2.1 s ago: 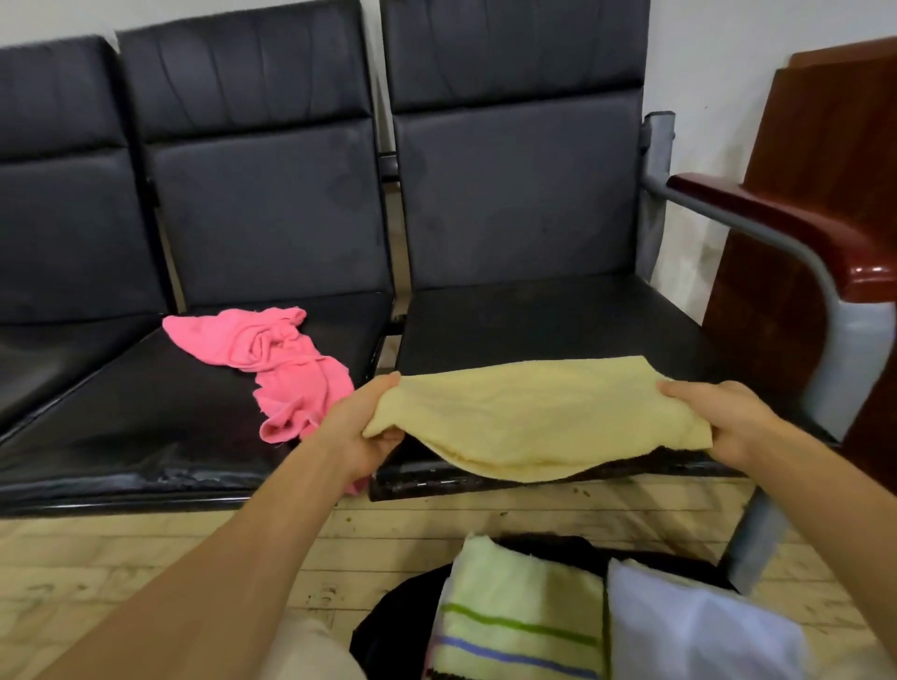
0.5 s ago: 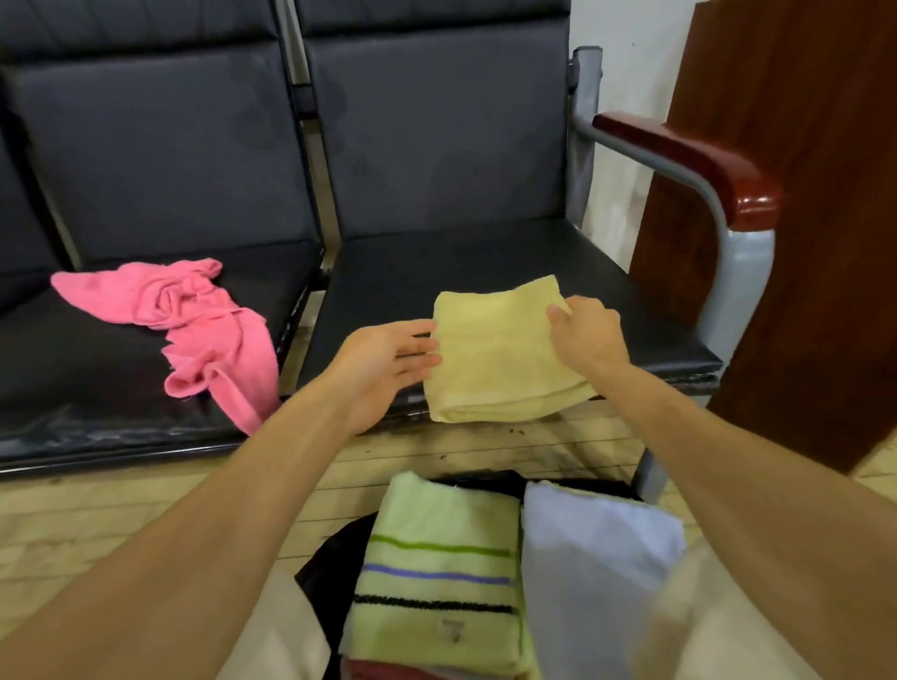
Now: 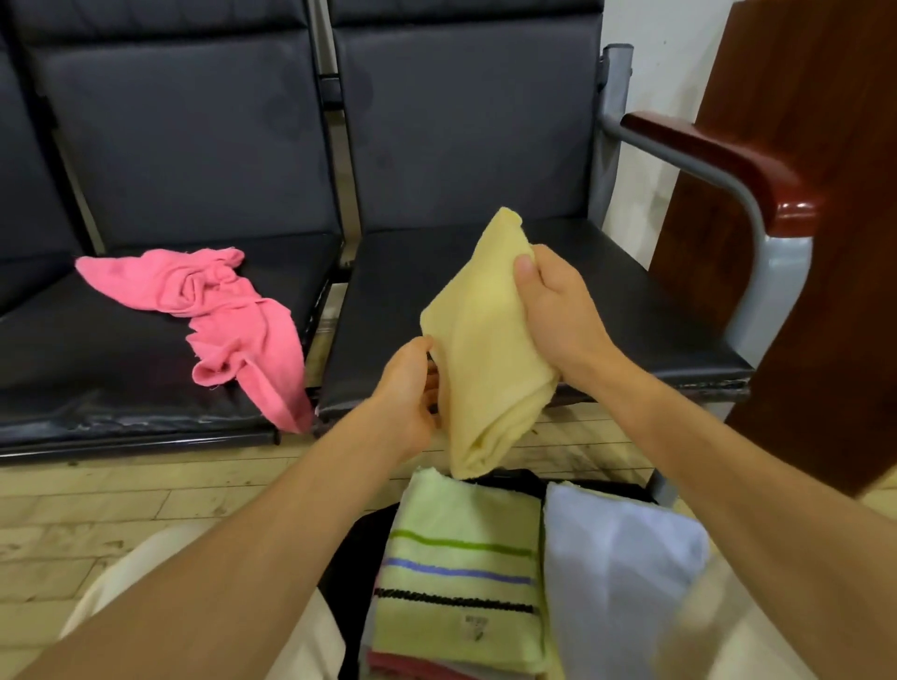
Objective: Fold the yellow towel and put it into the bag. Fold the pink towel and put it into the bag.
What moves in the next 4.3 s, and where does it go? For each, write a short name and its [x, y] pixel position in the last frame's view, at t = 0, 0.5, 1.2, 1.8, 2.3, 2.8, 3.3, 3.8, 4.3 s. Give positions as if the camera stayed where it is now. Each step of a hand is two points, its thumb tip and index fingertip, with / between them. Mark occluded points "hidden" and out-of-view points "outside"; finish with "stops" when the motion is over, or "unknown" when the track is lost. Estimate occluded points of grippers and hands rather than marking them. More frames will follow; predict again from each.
yellow towel: [486, 344] [555, 405] [608, 563] [617, 571] stops
pink towel: [217, 308] [217, 308] [217, 308] [217, 308] [217, 308] [223, 311] [233, 336] [399, 343] [445, 383]
left hand: [442, 346]/[462, 360] [507, 379]/[504, 366] [585, 540]/[569, 518] [569, 552]/[545, 513] [364, 393]/[380, 385] [170, 361]/[164, 343] [200, 362]/[207, 355] [345, 317]/[363, 348] [441, 298]/[447, 299]
right hand: [521, 253]/[514, 283] [607, 310]/[602, 333] [683, 557]/[698, 526] [668, 532]/[673, 488] [438, 359]/[440, 342] [227, 365]/[221, 352] [291, 359]/[282, 375] [477, 271]/[456, 271] [547, 452]/[514, 419]

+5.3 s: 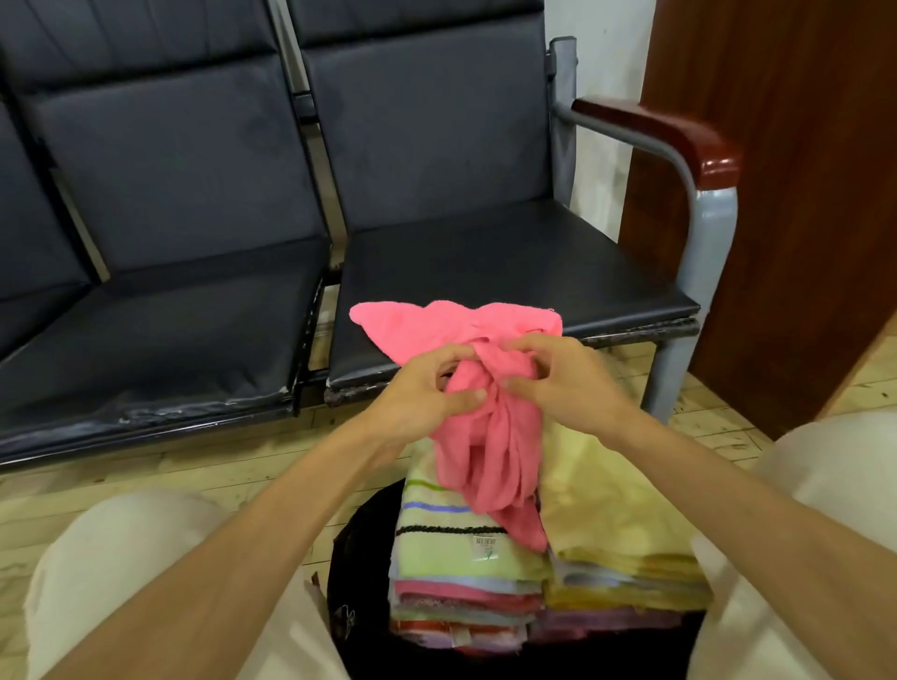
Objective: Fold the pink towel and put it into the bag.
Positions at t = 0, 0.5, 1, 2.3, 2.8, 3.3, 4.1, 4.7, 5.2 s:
pink towel: [484, 397] [489, 409] [512, 453] [475, 405] [484, 256] [487, 251] [505, 257] [492, 285] [497, 264]
left hand: [483, 398]/[487, 356] [426, 387]/[446, 378] [471, 406]/[483, 430] [328, 288]/[307, 302] outside [197, 6]/outside [214, 16]/outside [260, 45]/[257, 32] [222, 36]/[231, 0]
right hand: [498, 383]/[497, 345] [562, 372]/[541, 351] [534, 361]/[560, 388] [556, 317]/[557, 302] [619, 66]/outside outside outside outside outside

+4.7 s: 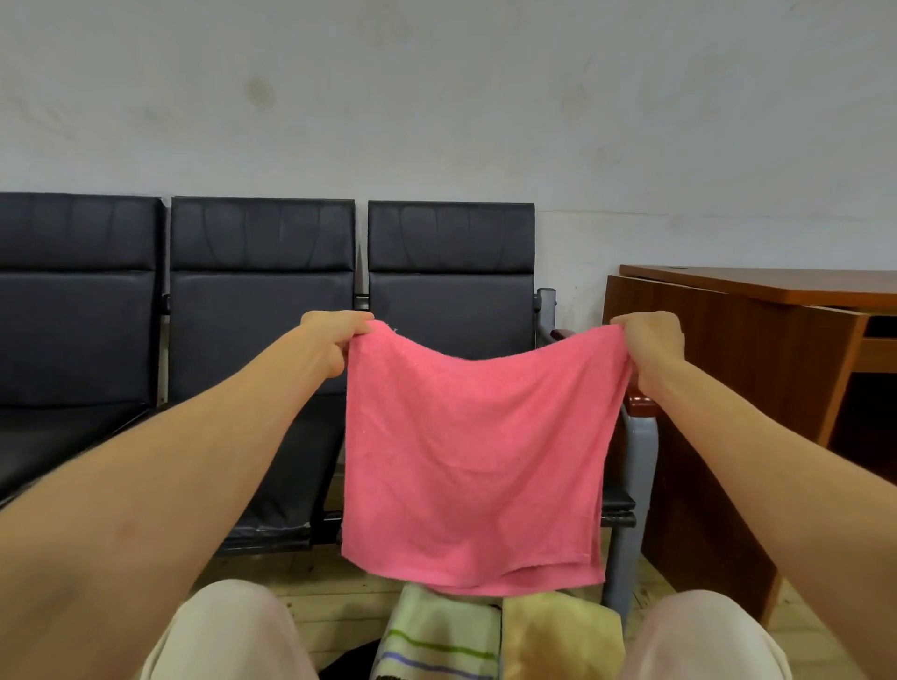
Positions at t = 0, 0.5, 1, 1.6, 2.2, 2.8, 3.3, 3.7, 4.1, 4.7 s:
pink towel: [479, 463] [484, 447] [470, 465] [474, 483] [474, 457] [469, 447] [450, 423] [449, 469] [450, 485] [451, 477]
left hand: [378, 331]/[374, 319] [357, 320]/[365, 304] [347, 327]/[362, 320] [357, 325]/[357, 319] [359, 336]/[364, 325] [357, 317]/[353, 325] [346, 313]/[347, 319] [365, 405]/[369, 410] [375, 467]/[384, 476] [351, 452]/[354, 460]
right hand: [626, 328]/[621, 323] [625, 336]/[614, 342] [600, 355]/[612, 361] [595, 376]/[590, 370] [599, 344]/[604, 341] [608, 330]/[604, 335] [558, 325]/[554, 330] [529, 400]/[522, 410] [516, 481]/[519, 484] [536, 444]/[533, 450]

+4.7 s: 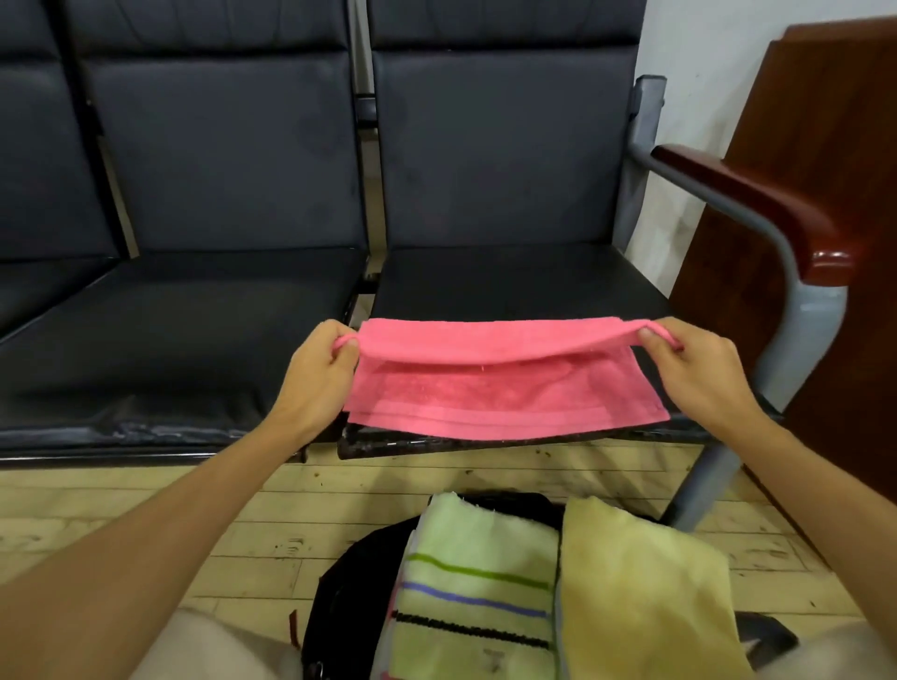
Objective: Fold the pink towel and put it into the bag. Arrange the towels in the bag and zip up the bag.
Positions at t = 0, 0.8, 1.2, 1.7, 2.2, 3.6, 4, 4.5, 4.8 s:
pink towel: [502, 376] [496, 381] [492, 386] [514, 389] [540, 385] [537, 428] [486, 562] [481, 581] [470, 583]
left hand: [348, 336]/[355, 347] [384, 379]/[364, 386] [374, 361]/[361, 365] [440, 308]/[435, 307] [599, 351]/[591, 366] [506, 430]/[524, 442] [427, 508]/[419, 508] [437, 533]/[431, 526] [421, 543]/[408, 536]
right hand: [645, 329]/[635, 338] [620, 366]/[650, 375] [589, 363]/[599, 380] [597, 366]/[600, 370] [615, 366]/[593, 369] [566, 353]/[553, 371] [541, 534]/[529, 505] [532, 584]/[536, 556] [546, 558]/[576, 517]

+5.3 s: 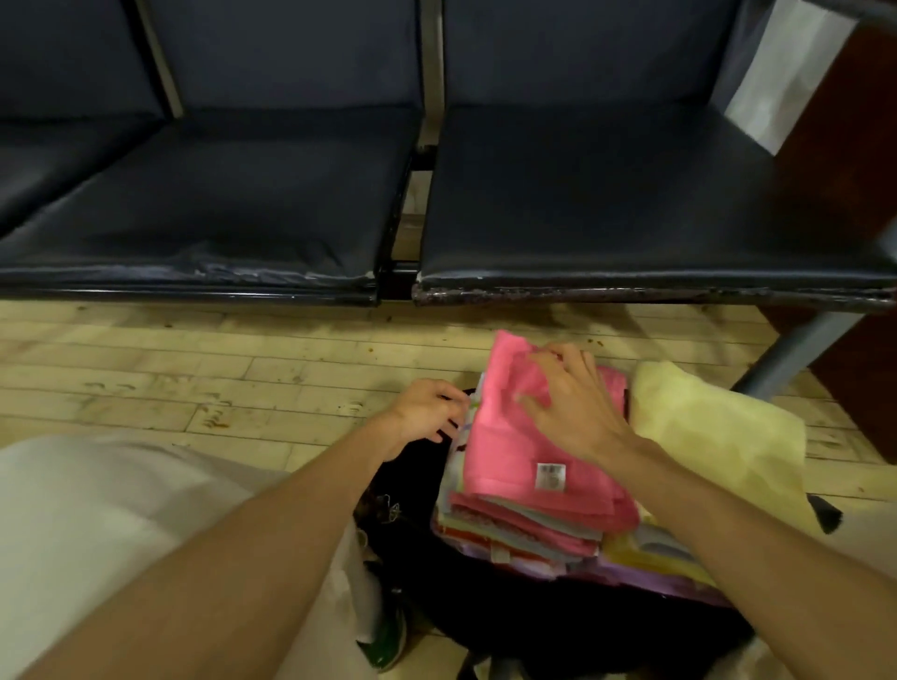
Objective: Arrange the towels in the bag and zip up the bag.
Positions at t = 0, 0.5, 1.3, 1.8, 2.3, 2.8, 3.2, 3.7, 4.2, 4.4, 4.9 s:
pink towel: [540, 437] [537, 423] [535, 438] [532, 453] [530, 456] [514, 458] [532, 457] [524, 450] [532, 457] [528, 454] [536, 452]
black duffel bag: [561, 554] [554, 543] [562, 553] [556, 540] [560, 531] [559, 520] [575, 529] [572, 515] [574, 527] [571, 528] [578, 533]
left hand: [465, 405]/[470, 403] [435, 433]/[422, 415] [425, 461]/[420, 438] [415, 398]/[412, 405] [439, 398]/[435, 385] [448, 368]/[451, 378] [470, 369]/[466, 367] [482, 344]/[485, 356] [521, 376]/[520, 358] [539, 366]/[530, 368] [533, 377]/[530, 383]
right hand: [516, 392]/[525, 352] [490, 390]/[498, 357] [484, 412]/[494, 384] [483, 428]/[489, 397] [479, 439]/[495, 394] [457, 437]/[473, 393] [497, 445]/[506, 416] [489, 439]/[495, 399] [516, 439]/[536, 416] [512, 442]/[531, 423] [512, 436]/[524, 407]

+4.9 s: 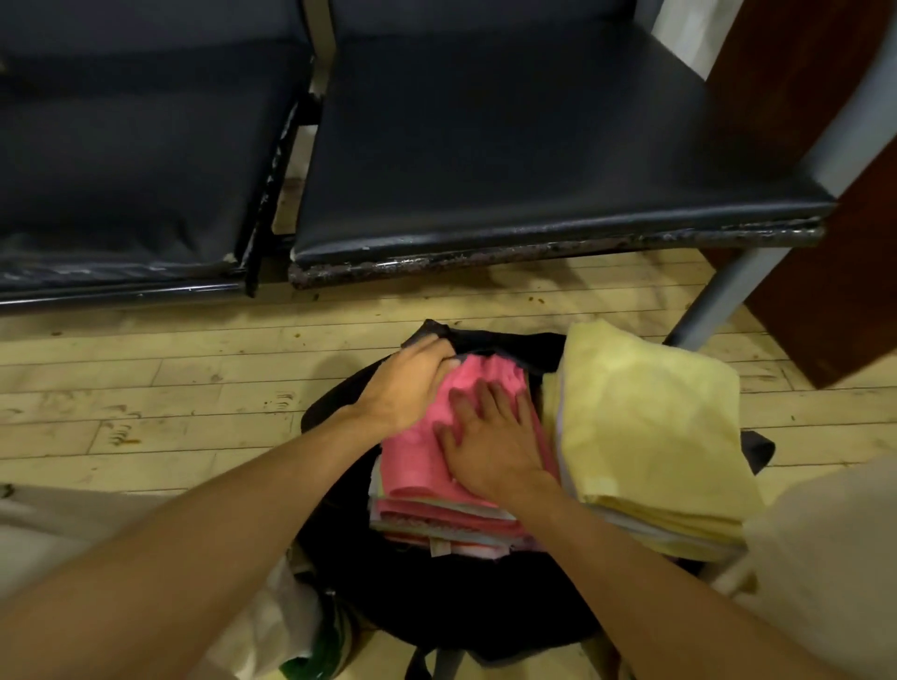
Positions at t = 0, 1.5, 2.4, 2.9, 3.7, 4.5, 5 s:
yellow towel: [653, 425] [616, 466] [620, 464] [616, 459] [594, 455] [610, 467] [602, 456]
pink towel: [465, 435] [529, 454] stops
black duffel bag: [512, 519] [513, 490] [514, 482] [515, 477] [534, 466] [473, 490] [494, 490]
left hand: [455, 354]/[454, 359] [552, 294]/[538, 311] [615, 346]/[608, 350] [632, 365]/[638, 355] [700, 336]/[679, 341] [665, 535]/[666, 432] [644, 513]/[645, 422]
right hand: [438, 421]/[453, 385] [561, 442]/[570, 406] [612, 442]/[652, 417] [597, 424]/[616, 400] [626, 431]/[633, 398] [709, 524]/[681, 497] [731, 526]/[718, 520]

